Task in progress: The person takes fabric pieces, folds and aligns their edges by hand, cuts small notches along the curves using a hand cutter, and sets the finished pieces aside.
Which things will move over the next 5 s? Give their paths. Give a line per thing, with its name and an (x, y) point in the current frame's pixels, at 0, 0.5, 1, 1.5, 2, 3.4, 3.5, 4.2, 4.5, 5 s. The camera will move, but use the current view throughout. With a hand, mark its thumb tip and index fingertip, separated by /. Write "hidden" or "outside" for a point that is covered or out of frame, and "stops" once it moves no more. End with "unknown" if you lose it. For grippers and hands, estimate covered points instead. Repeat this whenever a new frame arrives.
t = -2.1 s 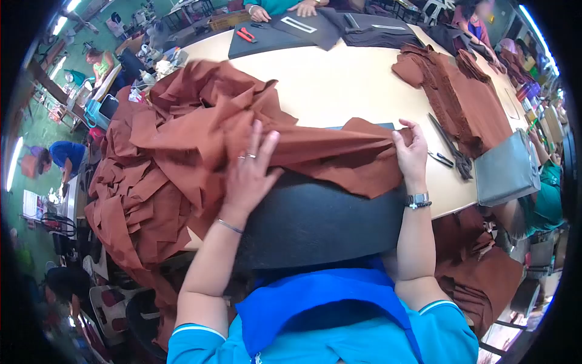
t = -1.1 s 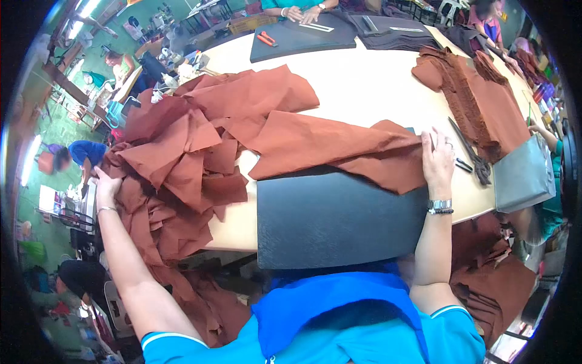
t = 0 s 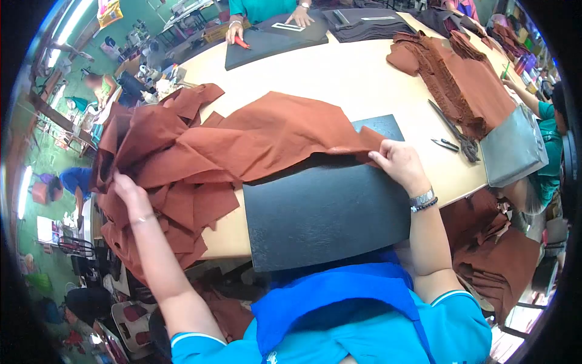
brown fabric panel with curved cutout: (286, 132) (311, 137) (326, 131) (293, 154) (295, 143) (304, 136) stops
small black thread snips: (446, 145) (446, 145) (446, 145) (435, 139) (454, 156) (335, 195) (332, 190) (324, 183) stops
bunch of brown fabric pieces: (150, 150) (154, 164) stops
left hand: (114, 165)/(114, 161) (307, 198)/(296, 179) (382, 268)/(396, 236) (301, 183)/(298, 156) (276, 194)/(241, 172) (295, 190)/(290, 171) (293, 189)/(289, 171) (287, 187)/(290, 171) stops
right hand: (373, 154)/(386, 159) (452, 113)/(446, 112) (240, 228)/(231, 217) (438, 140)/(432, 129) (456, 132)/(452, 129) (330, 180)/(321, 193) (329, 176)/(319, 190) (322, 168)/(313, 186) (320, 169)/(310, 186) (321, 173)/(314, 190)

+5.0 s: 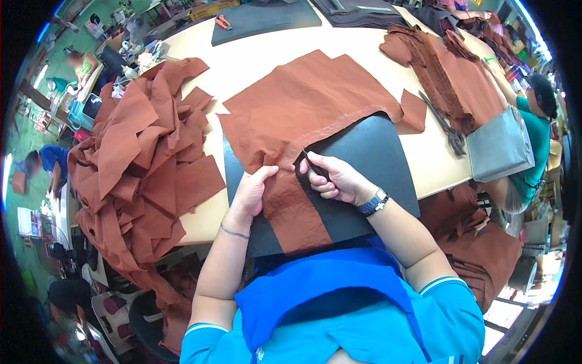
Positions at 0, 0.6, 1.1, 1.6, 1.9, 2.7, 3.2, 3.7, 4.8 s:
brown fabric panel with curved cutout: (295, 109) (294, 109) (301, 130) (266, 130) (260, 129) (256, 129) (255, 130) (254, 130) (274, 131)
small black thread snips: (316, 167) (313, 165) (327, 135) (351, 145) (347, 152) (336, 150) (334, 150) (336, 154) (422, 127)
left hand: (272, 167)/(275, 150) (271, 165)/(276, 151) (263, 233)/(252, 222) (318, 146)/(313, 140) (307, 144)/(305, 140) (305, 141)/(304, 139) (306, 142)/(304, 139) (306, 142)/(304, 140) (271, 202)/(284, 154)
right hand: (311, 152)/(304, 171) (309, 152)/(304, 170) (315, 154)/(327, 132) (347, 134)/(340, 147) (345, 138)/(333, 154) (334, 137)/(325, 151) (332, 137)/(325, 151) (335, 143)/(328, 159) (417, 125)/(418, 124)

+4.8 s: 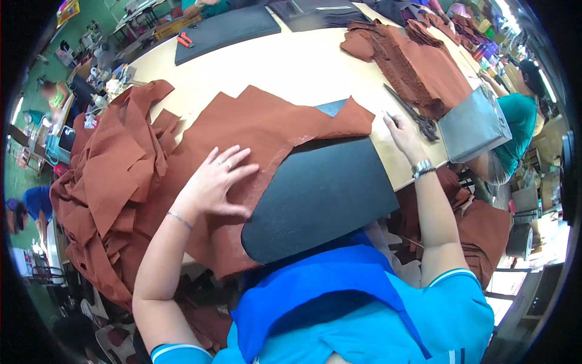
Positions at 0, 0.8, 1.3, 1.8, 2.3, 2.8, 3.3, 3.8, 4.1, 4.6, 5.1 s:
brown fabric panel with curved cutout: (241, 146) (257, 183) (267, 208) (275, 209) (276, 209) (269, 205) (267, 205) (266, 212) (307, 176) (320, 194) (318, 206)
small black thread snips: (390, 119) (404, 126) stops
left hand: (248, 215)/(254, 166) (266, 199)/(241, 157) (311, 185)/(301, 169) (297, 176)/(295, 168) (272, 173)/(283, 173) (259, 165)/(268, 165) (258, 163)/(266, 159) (246, 172)/(236, 157) (289, 192)/(283, 160) (320, 236)/(309, 202) (299, 163)/(301, 155)
right hand: (385, 118)/(386, 117) (344, 174)/(344, 152) (374, 127)/(369, 119) (317, 169)/(314, 165) (323, 179)/(313, 171) (308, 186)/(298, 174) (294, 180)/(281, 163) (334, 195)/(333, 188) (352, 121)/(352, 105) (333, 147)/(333, 132) (329, 151)/(326, 135)

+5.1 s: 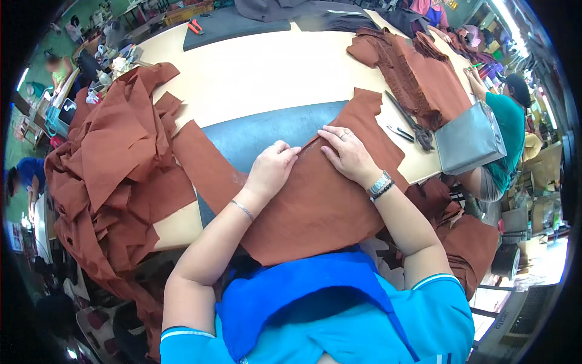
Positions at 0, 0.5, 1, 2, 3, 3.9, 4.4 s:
brown fabric panel with curved cutout: (309, 200) (310, 202) (303, 206) (300, 213) (294, 214) (293, 210) (143, 253)
left hand: (295, 156)/(297, 149) (292, 160)/(293, 155) (272, 179)/(276, 172) (247, 186)/(249, 181) (228, 183)/(231, 181) (237, 216)/(227, 212) (67, 285)/(67, 267)
right hand: (326, 148)/(324, 132) (311, 174)/(316, 134) (295, 188)/(293, 156) (275, 213)/(266, 177) (270, 221)/(252, 180) (273, 215)/(274, 168) (288, 154)/(284, 133)

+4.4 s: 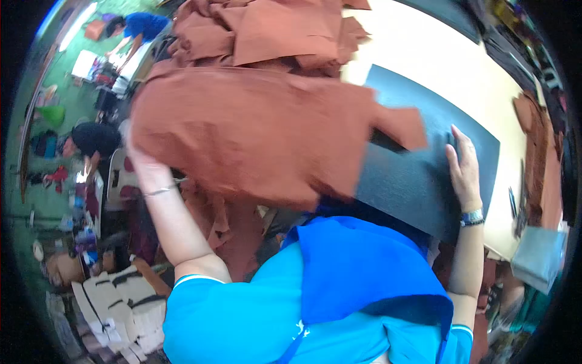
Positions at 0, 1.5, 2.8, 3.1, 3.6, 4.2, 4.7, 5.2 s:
brown fabric panel with curved cutout: (259, 132) (242, 211) hidden hidden hidden hidden hidden hidden
brown fabric panel with curved cutout: hidden hidden (479, 131) (462, 115) (456, 117) (456, 146) (440, 143) (439, 138)
bunch of brown fabric pieces: hidden hidden (424, 137) (381, 132) (380, 154) (324, 98) (332, 98) (344, 100)
left hand: (136, 115)/(150, 100) (225, 36)/(212, 24) (409, 127)/(425, 118) (367, 103)/(364, 95) (375, 169)/(384, 172) (287, 17)/(288, 18) (362, 72)/(334, 32) (362, 83)/(348, 71)
right hand: (448, 147)/(453, 127) (444, 152)/(448, 137) (476, 186)/(485, 176) (468, 184)/(480, 172) (464, 133)/(481, 101) (476, 189)/(476, 187) (472, 159)/(478, 152) (472, 148)/(471, 150)

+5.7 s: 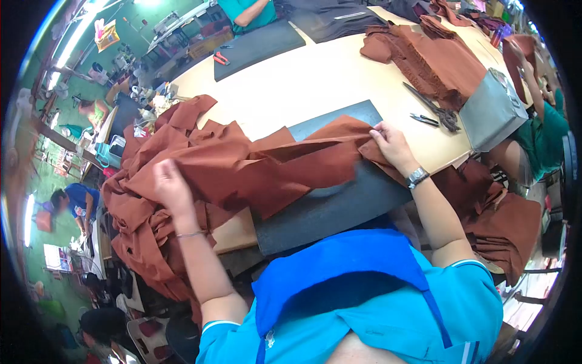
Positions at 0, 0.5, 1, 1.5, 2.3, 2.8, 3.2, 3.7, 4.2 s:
small black thread snips: (425, 119) (425, 119) hidden hidden (335, 123) (326, 178) (318, 180) (317, 182) (321, 182)
brown fabric panel with curved cutout: (314, 162) (300, 161) (316, 133) (317, 138) (304, 137) stops
bunch of brown fabric pieces: (214, 173) (142, 176) (165, 170) stops
left hand: (167, 159)/(171, 163) (185, 144)/(178, 128) (244, 124)/(242, 122) (279, 216)/(267, 215) (284, 176)/(273, 172) (282, 183)/(279, 176) (281, 185)/(274, 170) (281, 185)/(271, 169) (286, 190)/(276, 173)
right hand: (370, 132)/(373, 131) (382, 148)/(391, 143) (384, 89)/(381, 81) (410, 122)/(411, 117) (328, 136)/(336, 118) (321, 170)/(315, 181) (313, 171)/(306, 185) (313, 174)/(308, 188) (315, 174)/(313, 183)

